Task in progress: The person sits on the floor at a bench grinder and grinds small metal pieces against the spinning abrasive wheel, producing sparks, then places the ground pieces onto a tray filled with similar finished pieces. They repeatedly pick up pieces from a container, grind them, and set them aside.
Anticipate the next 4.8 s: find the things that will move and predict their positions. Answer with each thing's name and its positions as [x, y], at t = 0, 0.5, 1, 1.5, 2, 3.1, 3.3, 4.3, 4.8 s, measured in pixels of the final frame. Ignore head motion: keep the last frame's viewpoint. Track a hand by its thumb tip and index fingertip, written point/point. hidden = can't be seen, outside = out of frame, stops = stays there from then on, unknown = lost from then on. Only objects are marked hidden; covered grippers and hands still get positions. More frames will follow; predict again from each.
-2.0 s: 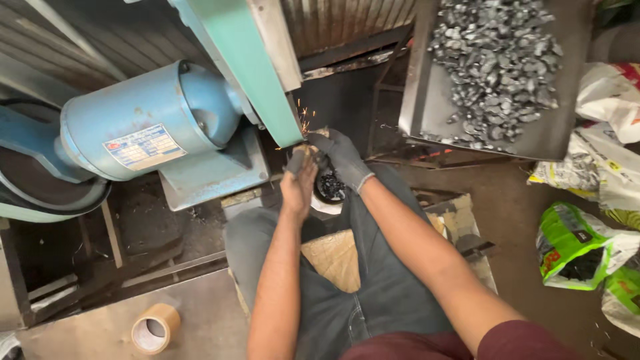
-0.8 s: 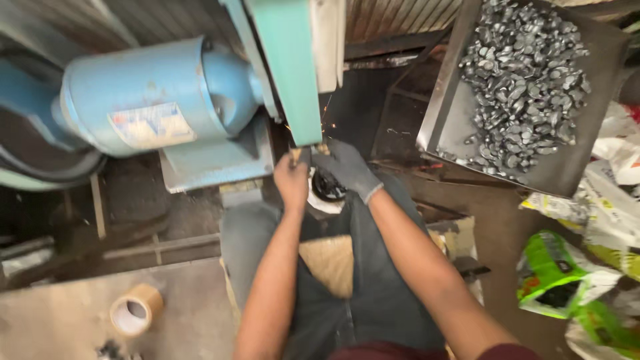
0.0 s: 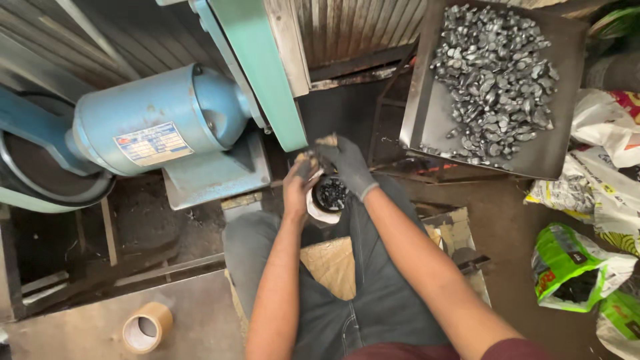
small shiny metal piece: [313, 152] [316, 168] [312, 166] [307, 164] [302, 161] [309, 151] [308, 141] [299, 149] [311, 157]
left hand: [303, 171]/[311, 157] [305, 182]/[309, 174] [358, 169]/[358, 157] [319, 165]/[315, 152] [306, 160]/[306, 148] [299, 164]/[302, 152] [293, 155]/[306, 139] [292, 158]/[286, 152] [300, 161]/[302, 161]
right hand: [320, 148]/[317, 144] [351, 153]/[351, 142] unknown

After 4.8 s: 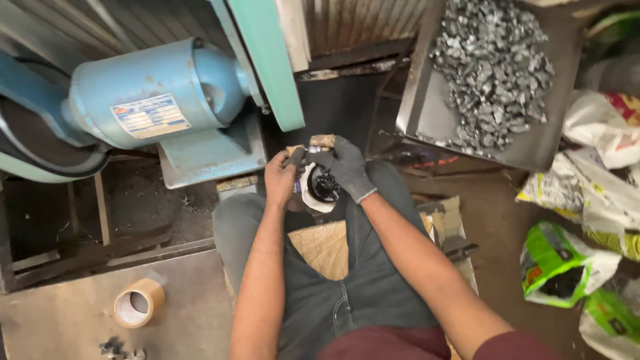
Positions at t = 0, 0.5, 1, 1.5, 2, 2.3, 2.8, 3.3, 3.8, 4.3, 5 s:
small shiny metal piece: [311, 150] [311, 132] hidden hidden hidden hidden hidden hidden hidden hidden hidden
small shiny metal piece: hidden hidden hidden hidden [316, 163] [304, 154] [303, 141] [311, 154] [309, 131] [304, 149] [314, 146]
left hand: [299, 154]/[301, 154] [285, 155]/[301, 136] [322, 183]/[322, 166] [334, 179]/[340, 164] [308, 176]/[297, 148] [295, 162]/[298, 154] [300, 157]/[299, 146] [301, 158]/[303, 162] [292, 149]/[303, 136] [291, 161]/[292, 149] [297, 158]/[299, 144]
right hand: [315, 153]/[315, 139] [312, 121]/[311, 124] [440, 98]/[449, 83] [407, 113]/[416, 100] [320, 179]/[319, 173] [299, 158]/[306, 160] [304, 157]/[308, 151] [317, 158]/[313, 147] [318, 133]/[314, 125] [310, 156]/[311, 156] [314, 150]/[316, 135]

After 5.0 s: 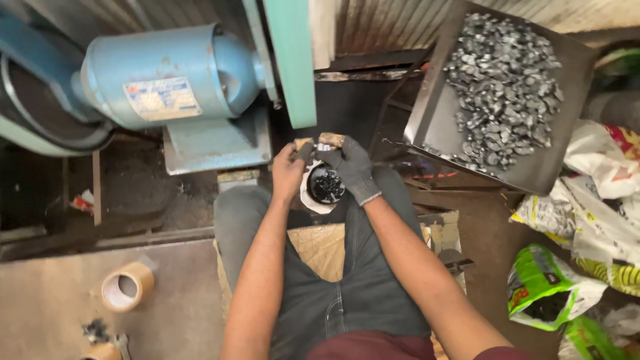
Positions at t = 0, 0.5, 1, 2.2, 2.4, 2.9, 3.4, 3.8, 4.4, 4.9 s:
small shiny metal piece: [321, 147] [319, 132] hidden hidden hidden hidden hidden hidden hidden hidden
small shiny metal piece: hidden hidden hidden [443, 123] [404, 133] [326, 177] [309, 160] [311, 161] [314, 150] [316, 139]
left hand: [303, 157]/[306, 143] [300, 147]/[316, 135] [326, 186]/[324, 172] [348, 202]/[348, 191] [339, 178]/[345, 165] [320, 183]/[313, 169] [305, 171]/[302, 160] [303, 159]/[307, 162] [303, 165]/[303, 157] [298, 151]/[311, 139]
right hand: [322, 151]/[324, 137] [323, 116]/[320, 116] [439, 144]/[449, 143] [443, 129]/[454, 122] [403, 149]/[418, 146] [325, 191]/[329, 178] [312, 182]/[319, 178] [306, 174]/[311, 178] [323, 163]/[327, 143] [323, 131]/[320, 131]

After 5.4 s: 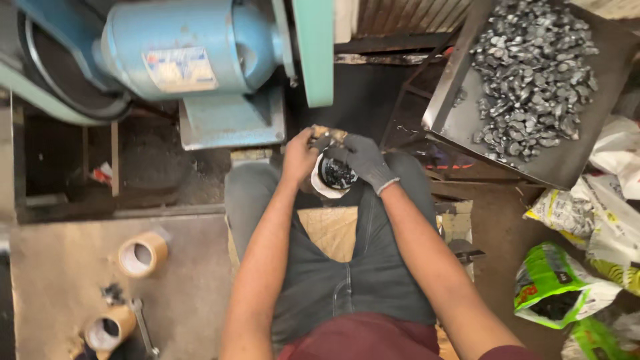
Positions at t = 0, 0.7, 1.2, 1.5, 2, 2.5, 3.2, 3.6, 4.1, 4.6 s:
small shiny metal piece: [329, 138] [328, 122] [334, 128] [338, 116] hidden hidden hidden hidden hidden hidden
small shiny metal piece: hidden hidden hidden hidden hidden [435, 106] [337, 148] [325, 134] [330, 120] [332, 139]
left hand: [316, 145]/[317, 132] [316, 132]/[316, 124] [320, 139]/[325, 125] [317, 131]/[329, 120] [330, 165]/[325, 153] [344, 164]/[352, 149] [329, 164]/[326, 137] [318, 153]/[322, 137] [316, 132]/[323, 120] [320, 143]/[319, 146]
right hand: [330, 153]/[343, 149] [330, 131]/[334, 132] [339, 130]/[341, 120] [341, 100]/[338, 101] [447, 99]/[460, 94] [425, 111]/[439, 96] [339, 170]/[344, 163] [328, 158]/[330, 156] [322, 122]/[322, 119] [337, 141]/[334, 127]

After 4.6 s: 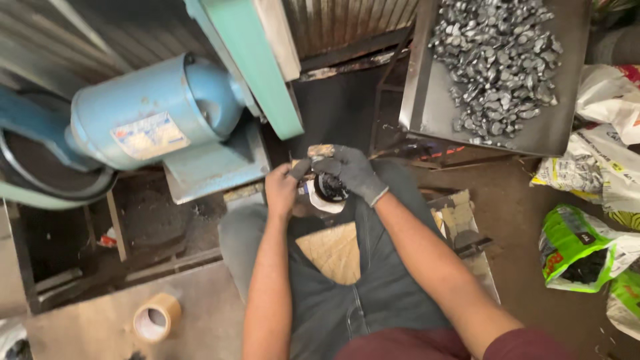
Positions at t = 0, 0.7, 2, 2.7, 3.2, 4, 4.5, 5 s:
small shiny metal piece: [314, 159] [315, 157] [310, 135] hidden hidden hidden hidden hidden
small shiny metal piece: hidden hidden hidden hidden [423, 111] [327, 171] [317, 164] [310, 141]
left hand: [304, 165]/[305, 167] [302, 166]/[300, 152] [299, 155]/[310, 144] [325, 188]/[325, 173] [346, 195]/[343, 177] [321, 185]/[318, 161] [310, 174]/[304, 158] [296, 160]/[303, 144]
right hand: [318, 162]/[312, 149] [317, 170]/[321, 159] [316, 131]/[313, 129] [447, 102]/[454, 87] [429, 111]/[434, 100] [333, 184]/[339, 176] [323, 185]/[323, 178] [302, 143]/[303, 142]

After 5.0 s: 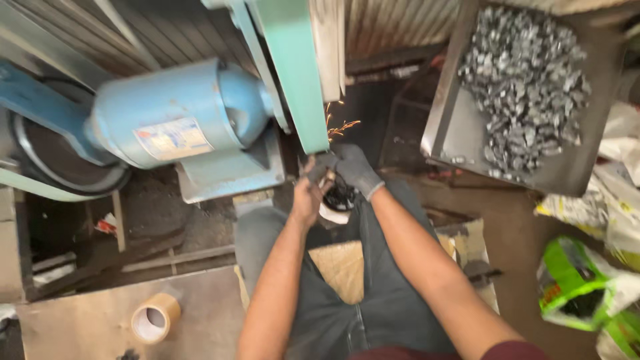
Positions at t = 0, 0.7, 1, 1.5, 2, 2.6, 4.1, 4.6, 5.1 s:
small shiny metal piece: [329, 152] [330, 158] [332, 146] [328, 171] [319, 157] [335, 166] hidden hidden hidden
small shiny metal piece: hidden hidden hidden hidden hidden hidden [340, 186] [320, 164] [328, 167]
left hand: [313, 170]/[320, 154] [318, 173]/[320, 162] [317, 164]/[329, 149] [317, 180]/[315, 168] [310, 169]/[309, 165] [319, 170]/[323, 163] [335, 192]/[330, 171] [312, 179]/[318, 167] [320, 179]/[317, 164]
right hand: [321, 154]/[321, 152] [338, 161]/[333, 158] [338, 139]/[334, 136] [331, 186]/[331, 181] [322, 163]/[322, 160] [336, 169]/[337, 157] [349, 203]/[351, 183] [321, 176]/[324, 174] [331, 179]/[339, 158]

